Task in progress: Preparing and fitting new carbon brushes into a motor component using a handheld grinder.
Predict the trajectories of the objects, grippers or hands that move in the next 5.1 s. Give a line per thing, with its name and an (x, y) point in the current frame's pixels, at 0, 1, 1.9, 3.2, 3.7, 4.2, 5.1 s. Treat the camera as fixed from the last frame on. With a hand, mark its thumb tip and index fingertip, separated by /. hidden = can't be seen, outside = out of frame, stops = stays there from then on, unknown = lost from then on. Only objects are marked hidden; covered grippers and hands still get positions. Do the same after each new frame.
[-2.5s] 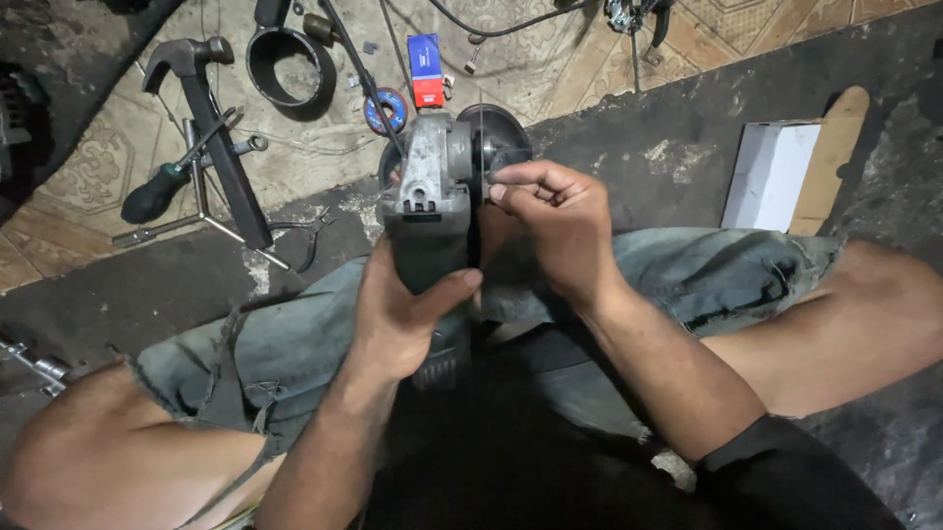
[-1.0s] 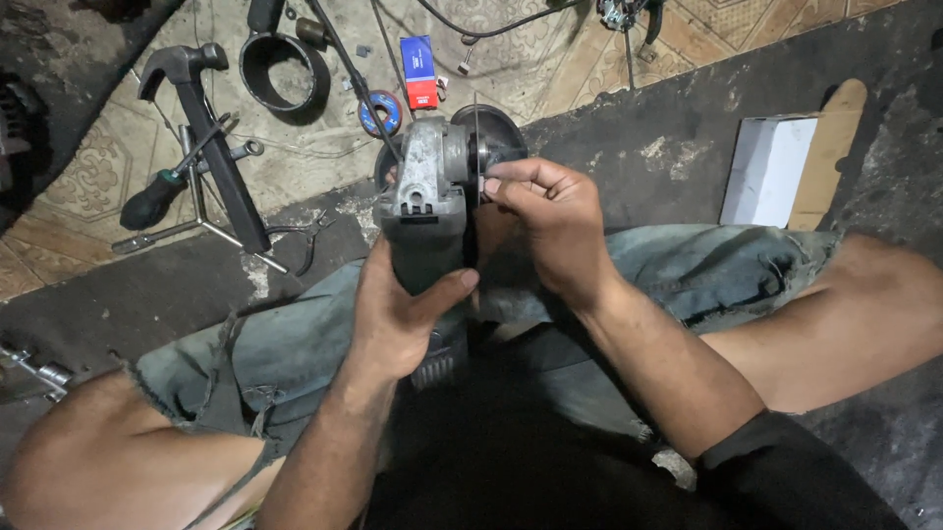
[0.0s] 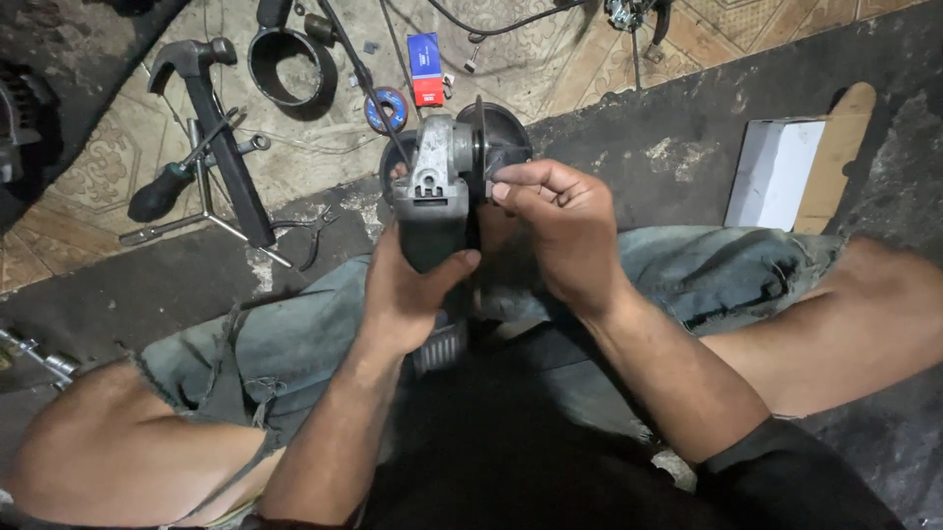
small carbon brush: (491, 188) (489, 184) (508, 179) (502, 177) (503, 182) (514, 181) (505, 181)
left hand: (493, 249)/(457, 220) (488, 263)/(454, 227) (473, 250)/(440, 222) (496, 275)/(462, 227) (499, 271)/(463, 224) (499, 252)/(457, 220) (517, 261)/(476, 220)
right hand: (499, 188)/(502, 172) (496, 186)/(498, 172) (524, 189)/(516, 165) (510, 177)/(505, 180) (511, 182)/(506, 183) (526, 175)/(518, 184) (514, 172)/(506, 192)

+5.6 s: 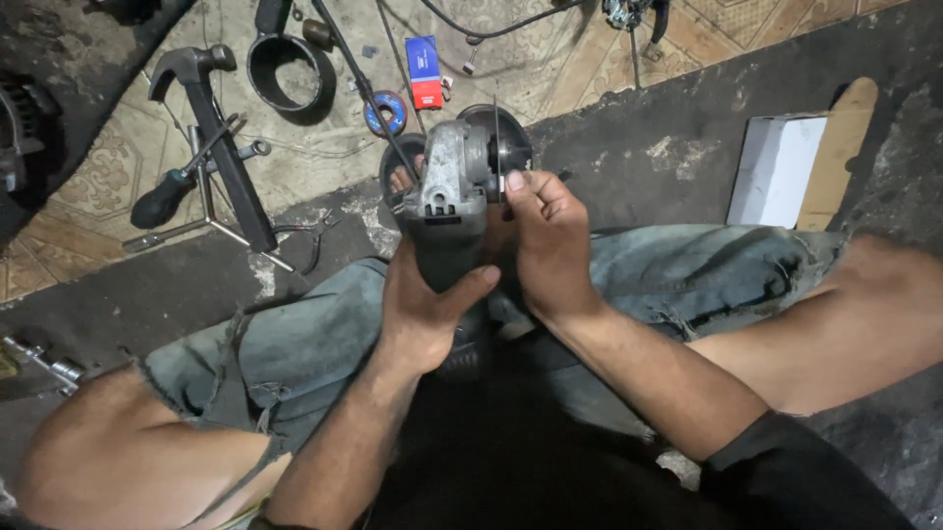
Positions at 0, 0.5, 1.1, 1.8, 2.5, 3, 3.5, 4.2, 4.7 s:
dark green angle grinder: (448, 233) (444, 223) (427, 214) (416, 215) (414, 215) (422, 216) stops
small carbon brush: (502, 181) (516, 205) (528, 168) (512, 162) (488, 172) (474, 179) (476, 178) (486, 176) (483, 182)
left hand: (516, 264)/(477, 218) (496, 250)/(458, 222) (494, 244)/(450, 218) (475, 247)/(447, 229) (474, 244)/(448, 218) (474, 251)/(442, 222) (475, 253)/(443, 226) (485, 255)/(449, 228) (485, 248)/(442, 218)
right hand: (511, 176)/(506, 190) (526, 195)/(512, 214) (545, 161)/(533, 182) (527, 148)/(536, 164) (496, 174)/(507, 158) (482, 184)/(494, 169) (483, 183)/(494, 168) (492, 182)/(506, 171) (490, 189)/(504, 176)

